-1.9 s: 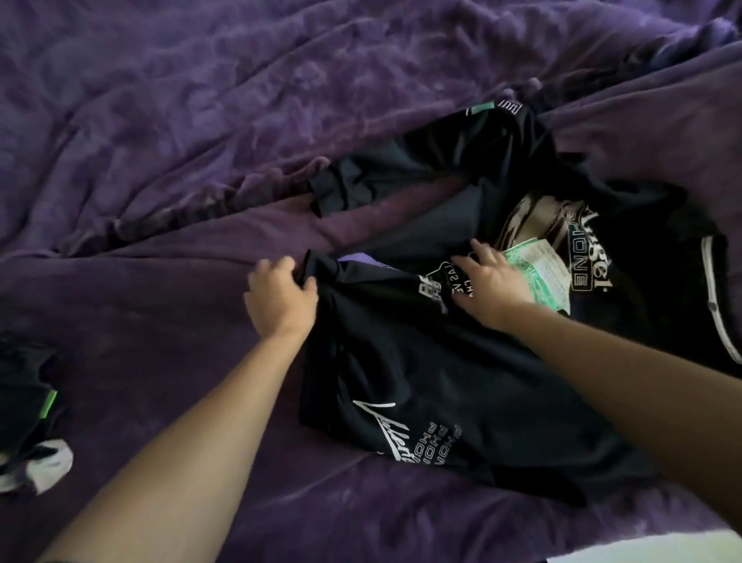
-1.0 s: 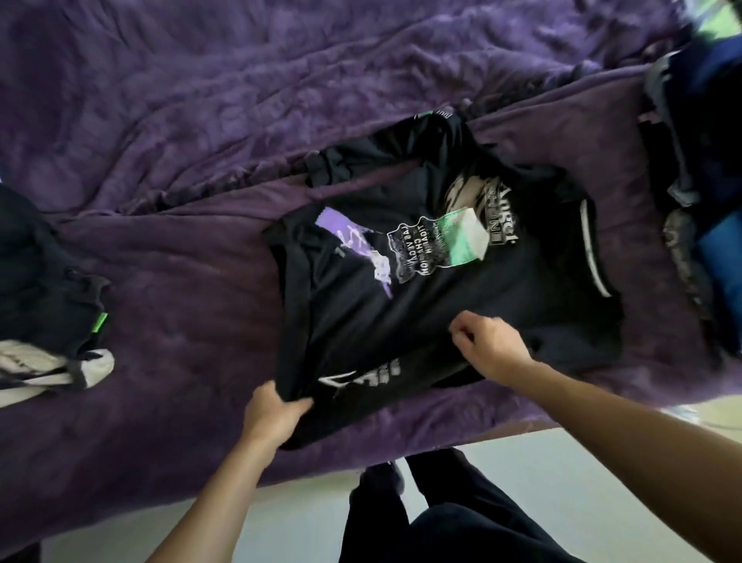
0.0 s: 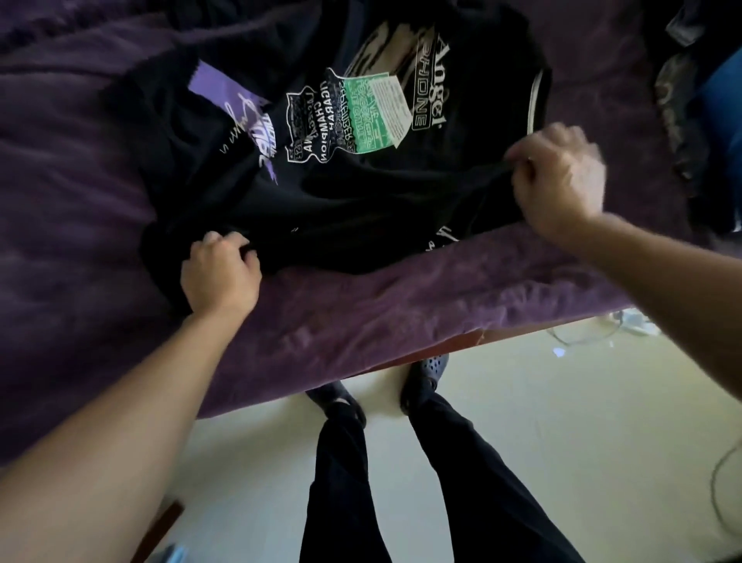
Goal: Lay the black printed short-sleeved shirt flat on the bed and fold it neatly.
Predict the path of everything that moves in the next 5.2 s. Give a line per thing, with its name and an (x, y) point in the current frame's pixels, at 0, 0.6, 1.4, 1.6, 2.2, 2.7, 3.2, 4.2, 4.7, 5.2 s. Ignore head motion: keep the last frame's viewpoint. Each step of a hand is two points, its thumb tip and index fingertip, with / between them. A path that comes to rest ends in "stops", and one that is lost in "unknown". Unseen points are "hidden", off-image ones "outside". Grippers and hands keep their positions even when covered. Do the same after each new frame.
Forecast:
black printed sweatshirt: (342, 157) (372, 155) (360, 167) (353, 172) (360, 176) (379, 163) (369, 159) (349, 122) (344, 121) (330, 98)
left hand: (248, 251)/(242, 242) (376, 318)/(361, 264) (402, 345)/(383, 306) (399, 317)/(389, 308) (223, 320)/(178, 302) (259, 289)/(240, 275) (267, 336)/(271, 293) (153, 115)/(149, 114) outside (118, 129)/(129, 116)
right hand: (522, 169)/(512, 158) (453, 292)/(452, 301) (486, 204)/(477, 207) (478, 204)/(464, 211) (513, 204)/(546, 174) (621, 209)/(623, 192) (523, 261)/(506, 223) (431, 14)/outside outside (454, 37)/(443, 39)

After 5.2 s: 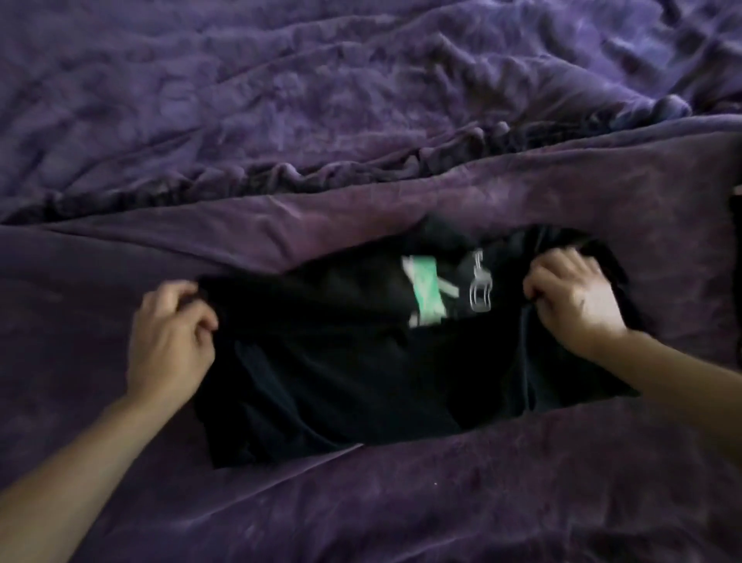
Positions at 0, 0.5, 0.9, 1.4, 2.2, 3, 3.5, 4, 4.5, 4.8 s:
black printed sweatshirt: (412, 342) (422, 345) (422, 339) (377, 352) (338, 358) (276, 370) (284, 374) (518, 561) outside outside
left hand: (191, 335)/(206, 326) (247, 363)/(244, 338) (361, 370)/(366, 329) (394, 393)/(396, 371) (308, 412)/(311, 387) (243, 362)/(215, 323) (268, 366)/(237, 327) (507, 537)/(476, 465) outside outside
right hand: (547, 300)/(534, 294) (480, 316)/(470, 279) (562, 293)/(605, 258) (466, 319)/(462, 279) (399, 325)/(432, 280) (293, 363)/(300, 312) (305, 365)/(313, 321) (545, 529)/(556, 468) outside outside

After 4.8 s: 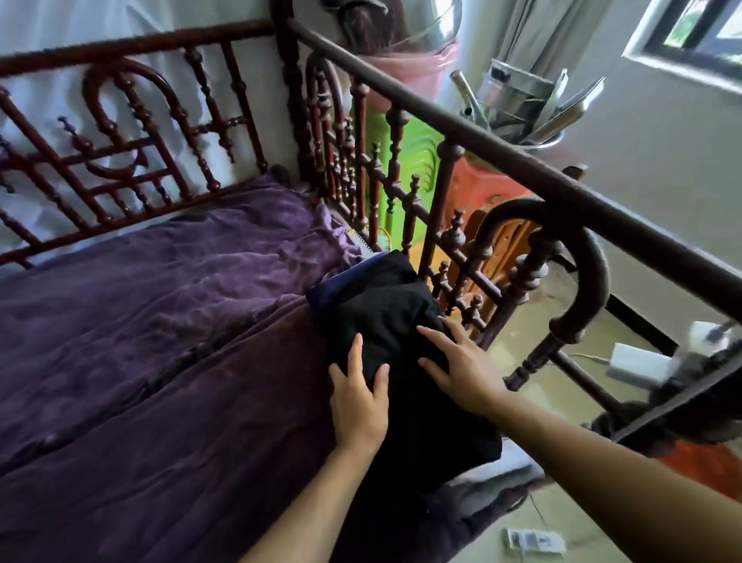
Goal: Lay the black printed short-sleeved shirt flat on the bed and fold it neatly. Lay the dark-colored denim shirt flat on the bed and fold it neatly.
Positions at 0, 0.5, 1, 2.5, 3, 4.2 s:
black printed sweatshirt: (412, 389) (458, 404) (458, 402) hidden hidden hidden
left hand: (386, 365)/(358, 333) (440, 404)/(428, 371) (409, 423)/(402, 392) unknown
right hand: (420, 361)/(419, 326) (482, 391)/(477, 363) (477, 388)/(467, 362) unknown

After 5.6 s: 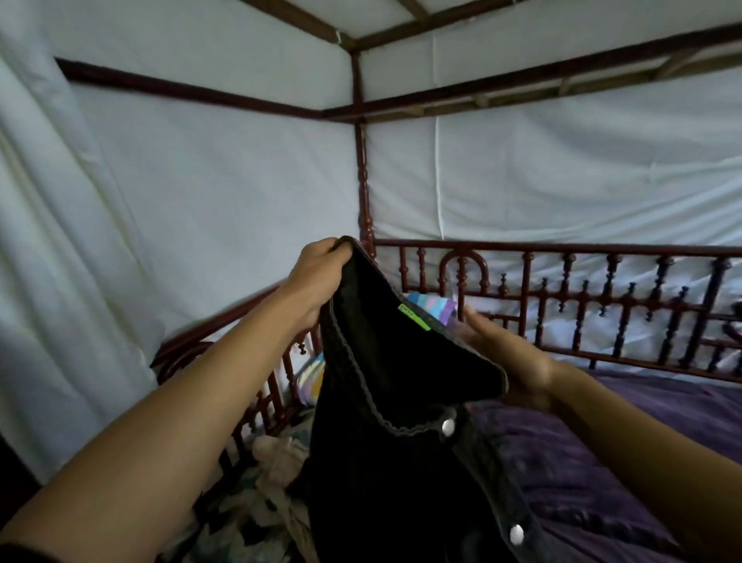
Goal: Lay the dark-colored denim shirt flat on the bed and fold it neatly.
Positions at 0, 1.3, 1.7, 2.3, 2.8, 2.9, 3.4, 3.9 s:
dark denim button shirt: (400, 453) (433, 439) (482, 441) (471, 428) (536, 471) (573, 497) outside outside
left hand: (349, 246)/(359, 260) (442, 310)/(437, 314) (413, 370)/(413, 376) (420, 306)/(403, 301) (526, 277)/(514, 274) (568, 299)/(559, 296) outside outside
right hand: (453, 317)/(424, 337) (518, 399)/(522, 395) (573, 300)/(602, 303) (636, 350)/(659, 373) (730, 465)/(739, 485) outside outside outside

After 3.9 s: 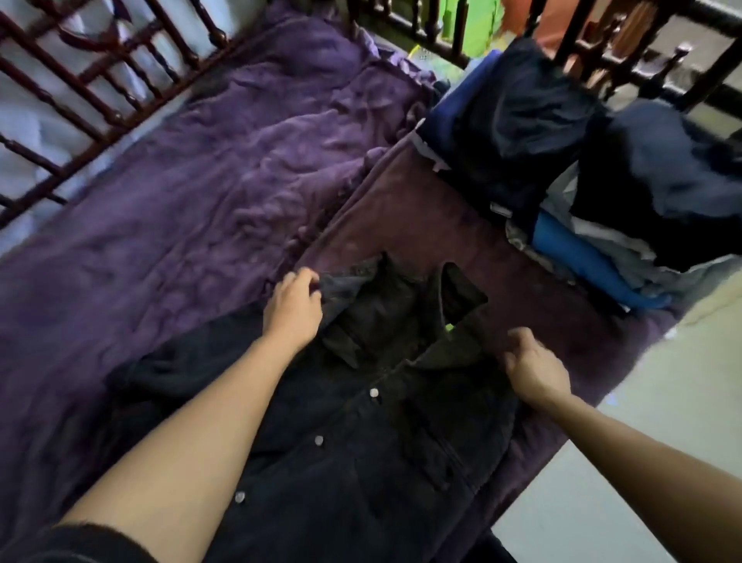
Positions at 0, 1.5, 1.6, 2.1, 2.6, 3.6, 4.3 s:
dark denim button shirt: (342, 424) (303, 417) (308, 420) (307, 433) (289, 489) (299, 488) (298, 526)
left hand: (315, 291)/(315, 281) (176, 497)/(147, 494) (192, 556)/(156, 562) outside outside outside outside
right hand: (509, 354)/(510, 336) (322, 366)/(305, 336) (348, 414)/(333, 385) outside/(374, 520) (428, 557)/(416, 547) (352, 446)/(349, 468) (436, 560)/outside

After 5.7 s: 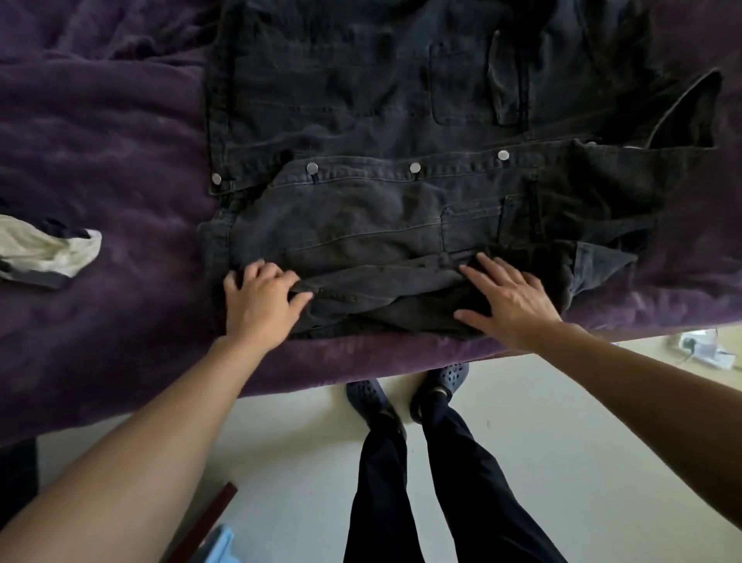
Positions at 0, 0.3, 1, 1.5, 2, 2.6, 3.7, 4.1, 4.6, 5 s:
dark denim button shirt: (429, 168) (423, 162) (439, 152) (449, 117) (449, 119) (433, 138) (450, 232) (438, 237) (442, 236) (382, 243)
left hand: (305, 287)/(294, 272) (238, 253)/(224, 215) (334, 130)/(328, 108) outside outside outside (278, 291)/(292, 266) (353, 276)/(352, 277) (441, 280)/(442, 243) (394, 203)/(387, 171)
right hand: (455, 311)/(463, 261) (464, 302)/(475, 248) (492, 71)/(492, 69) outside (531, 106)/(529, 79) (504, 34)/(517, 4) (560, 305)/(547, 287) (632, 242)/(647, 220) (670, 167)/(684, 160) (489, 273)/(475, 224)

